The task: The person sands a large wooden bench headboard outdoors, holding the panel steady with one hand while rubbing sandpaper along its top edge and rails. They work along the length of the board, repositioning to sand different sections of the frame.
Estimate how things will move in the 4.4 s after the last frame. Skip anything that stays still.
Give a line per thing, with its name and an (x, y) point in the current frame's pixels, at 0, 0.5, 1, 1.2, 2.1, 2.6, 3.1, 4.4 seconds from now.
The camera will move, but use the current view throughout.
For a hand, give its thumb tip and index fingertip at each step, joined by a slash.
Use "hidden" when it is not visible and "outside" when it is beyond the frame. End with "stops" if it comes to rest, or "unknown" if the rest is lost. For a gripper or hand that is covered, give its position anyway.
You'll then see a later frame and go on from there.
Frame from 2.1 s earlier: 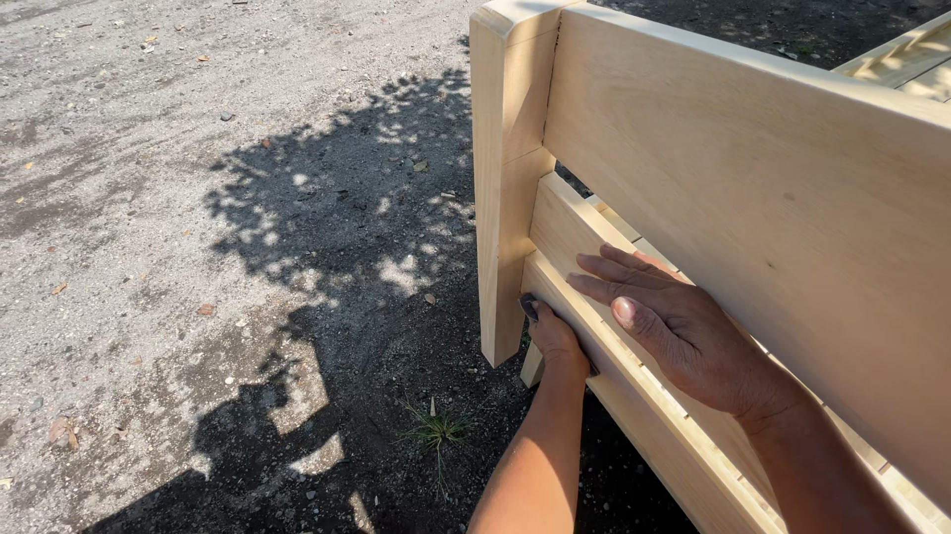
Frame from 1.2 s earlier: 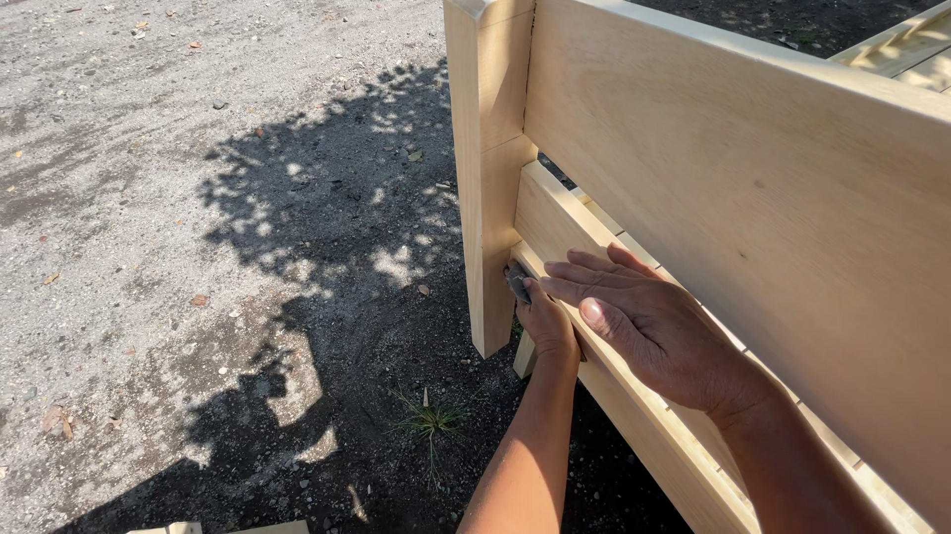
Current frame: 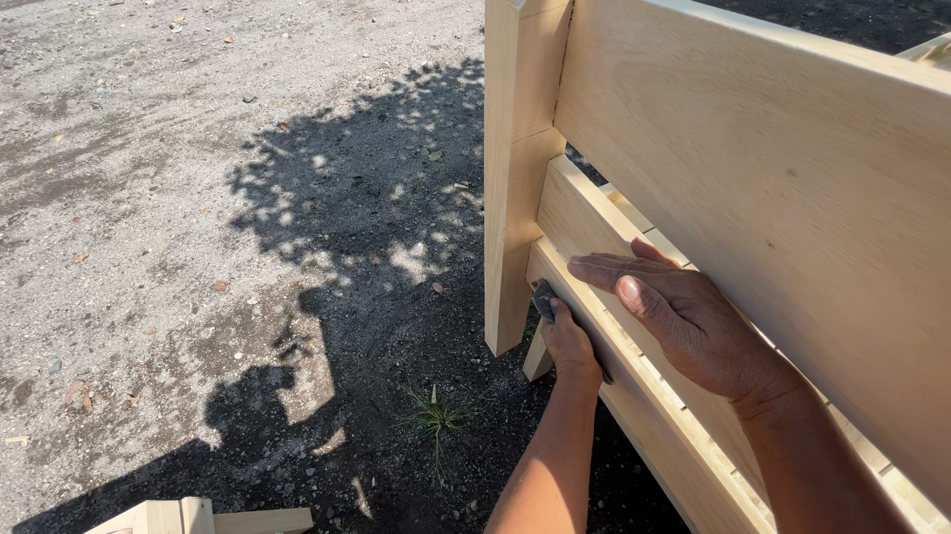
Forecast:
dark gray sandpaper sheet: (545, 304) (534, 304) (528, 306) (526, 303) (578, 347) (592, 360) (573, 341) (585, 354)
left hand: (554, 293)/(563, 287) (540, 291)/(559, 288) (532, 292)/(551, 290) (531, 290)/(549, 290) (581, 331)/(564, 304) (599, 350)/(572, 321) (576, 324)/(561, 304) (624, 363)/(609, 309)

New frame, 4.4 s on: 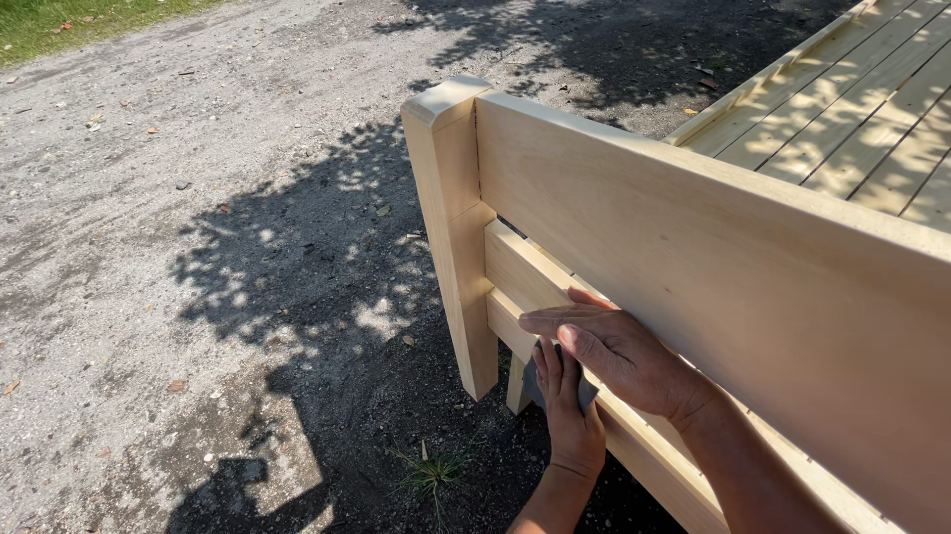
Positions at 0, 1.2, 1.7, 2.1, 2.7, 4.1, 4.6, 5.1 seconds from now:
dark gray sandpaper sheet: (557, 386) (653, 489) (671, 494) (643, 463) (636, 456) (544, 398) (543, 390) (545, 388)
left hand: (594, 387)/(570, 338) (691, 501)/(692, 446) (690, 488)/(644, 447) (659, 457)/(618, 419) (639, 443)/(600, 411) (542, 384)/(560, 371) (546, 378)/(558, 368) (545, 372)/(548, 358)
right hand: (562, 327)/(527, 329) (625, 395)/(599, 370) (624, 425)/(592, 395) (624, 434)/(594, 394) (611, 425)/(581, 380) (612, 405)/(582, 365) (623, 397)/(581, 363) (629, 397)/(590, 366)

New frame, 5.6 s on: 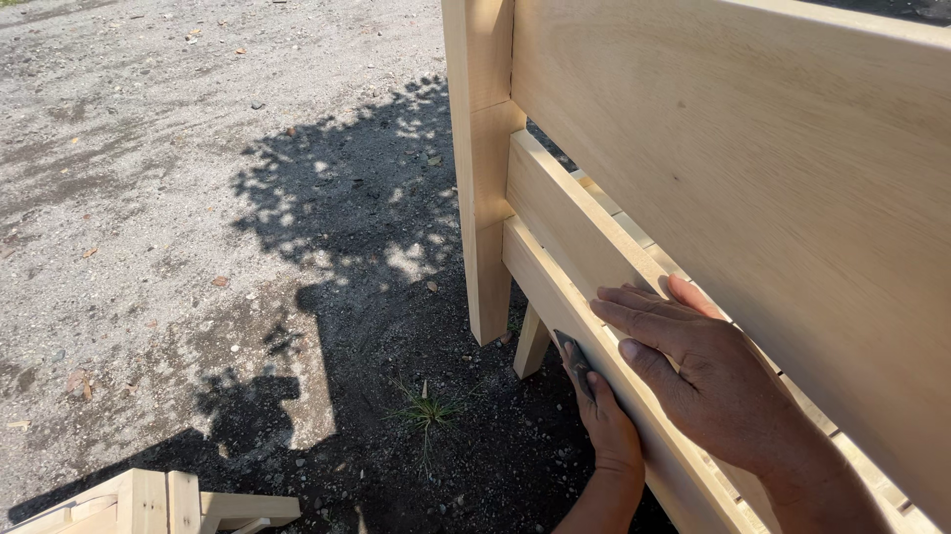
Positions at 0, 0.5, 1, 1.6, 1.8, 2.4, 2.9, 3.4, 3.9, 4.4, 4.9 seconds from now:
dark gray sandpaper sheet: (576, 363) (511, 277) (531, 304) (555, 316) (640, 424) (666, 462) (676, 465) (669, 470) (641, 437) (651, 454) (639, 447)
left hand: (582, 357)/(564, 334) (513, 262)/(534, 266) (542, 303)/(553, 303) (569, 320)/(553, 299) (661, 426)/(625, 381) (698, 466)/(654, 411) (712, 475)/(678, 418) (692, 461)/(645, 411) (652, 421)/(618, 378) (668, 439)/(628, 394) (650, 432)/(631, 399)
right hand: (626, 341)/(594, 307) (633, 339)/(605, 306) (630, 335)/(601, 305) (647, 355)/(616, 316) (669, 382)/(635, 338) (718, 450)/(687, 396) (731, 463)/(702, 406) (721, 457)/(693, 401) (716, 461)/(690, 399) (725, 466)/(704, 406) (729, 474)/(708, 405)

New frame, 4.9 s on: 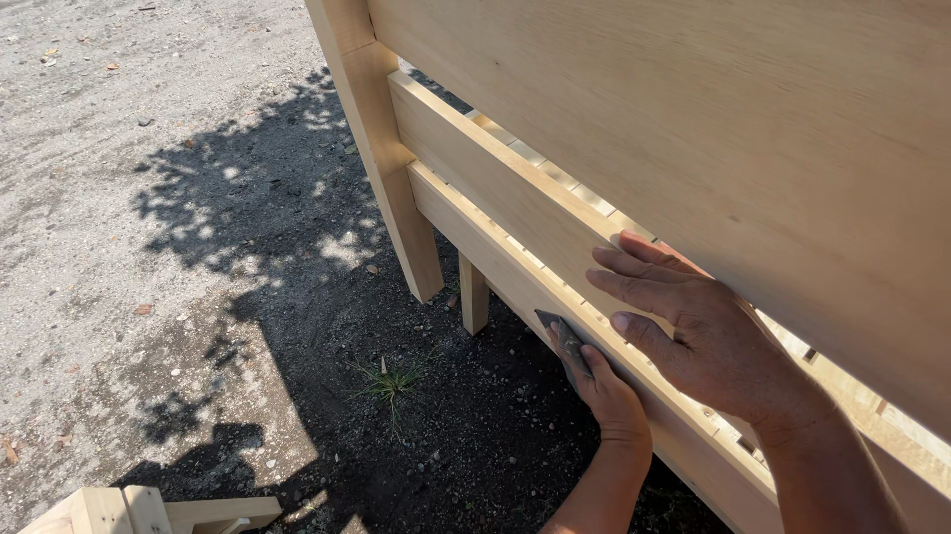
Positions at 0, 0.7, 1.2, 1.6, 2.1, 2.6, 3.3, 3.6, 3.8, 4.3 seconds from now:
dark gray sandpaper sheet: (565, 344) (572, 353) (568, 351) (585, 371) (615, 399) (621, 409) (573, 345) (644, 395) (566, 333) (555, 320)
left hand: (569, 327)/(554, 308) (581, 342)/(554, 316) (573, 338)/(555, 316) (592, 359)/(560, 332) (621, 390)/(590, 364) (629, 398)/(596, 372) (598, 350)/(566, 324) (672, 397)/(626, 356) (594, 334)/(557, 309) (596, 316)/(562, 283)
right hand: (615, 321)/(593, 275) (602, 332)/(568, 292) (623, 324)/(595, 282) (638, 335)/(603, 290) (621, 336)/(583, 285) (608, 327)/(572, 280) (608, 327)/(574, 285) (613, 326)/(577, 287) (617, 324)/(582, 289) (617, 327)/(586, 292)

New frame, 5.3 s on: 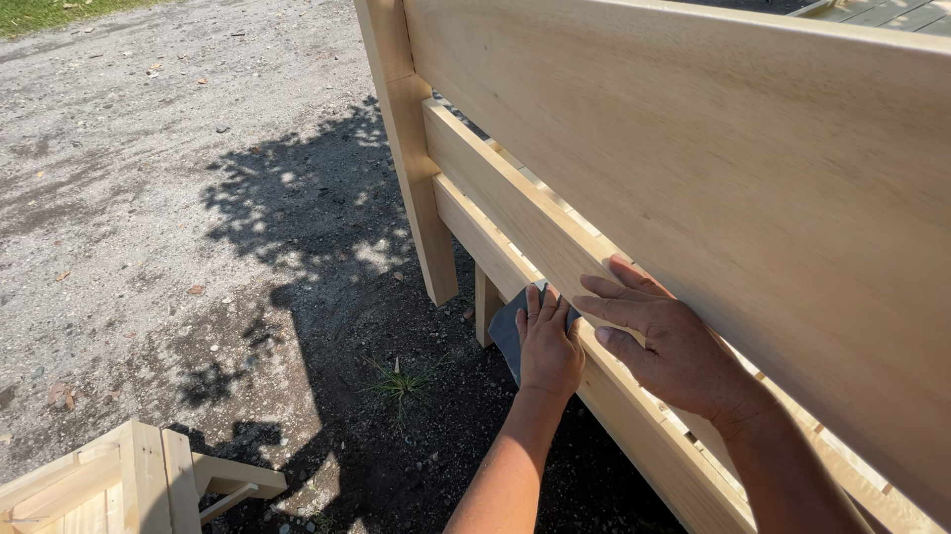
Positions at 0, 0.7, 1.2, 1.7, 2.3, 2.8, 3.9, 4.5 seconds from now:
dark gray sandpaper sheet: (528, 326) (556, 335) (563, 348) (608, 383) (586, 383) (580, 386) (560, 390) (579, 398)
left hand: (581, 323)/(570, 294) (591, 332)/(578, 298) (607, 343)/(595, 313) (630, 392)/(599, 359) (608, 392)/(584, 366) (601, 398)/(597, 385) (567, 390)/(587, 381) (582, 389)/(580, 368)
right hand: (596, 334)/(571, 301) (595, 329)/(572, 304) (627, 351)/(606, 318) (657, 398)/(635, 333) (640, 387)/(616, 318) (635, 394)/(603, 322) (634, 405)/(609, 336) (634, 413)/(607, 346)

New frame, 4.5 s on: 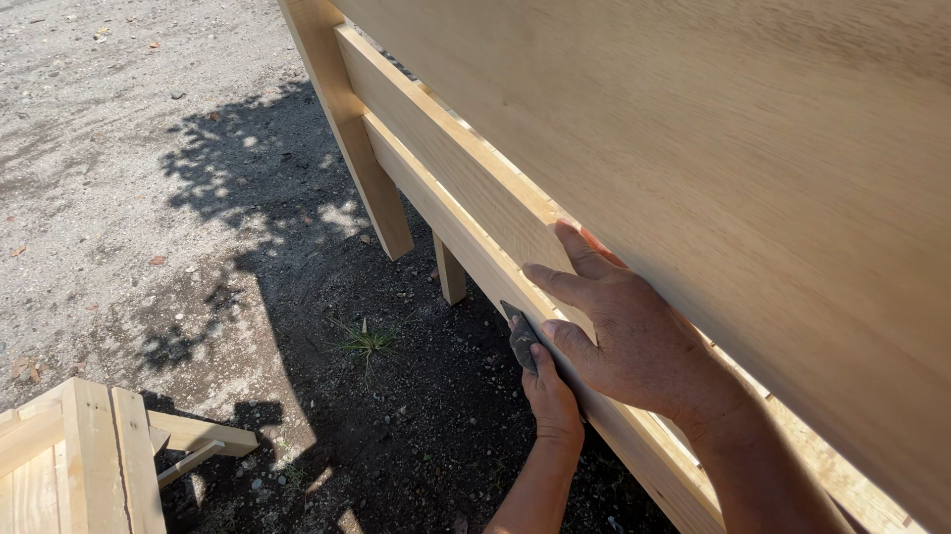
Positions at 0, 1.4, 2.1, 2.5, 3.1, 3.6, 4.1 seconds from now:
dark gray sandpaper sheet: (523, 338) (573, 375) (578, 381) (564, 381) (591, 386) (583, 408) (573, 413)
left hand: (523, 328)/(526, 311) (590, 378)/(566, 348) (607, 395)/(578, 357) (615, 370)/(599, 339) (620, 406)/(599, 375) (607, 420)/(618, 406) (590, 420)/(606, 404)
right hand: (546, 333)/(523, 272) (643, 400)/(609, 333) (692, 446)/(648, 383) (666, 425)/(631, 369) (652, 421)/(624, 358) (657, 422)/(624, 366) (663, 431)/(626, 373)

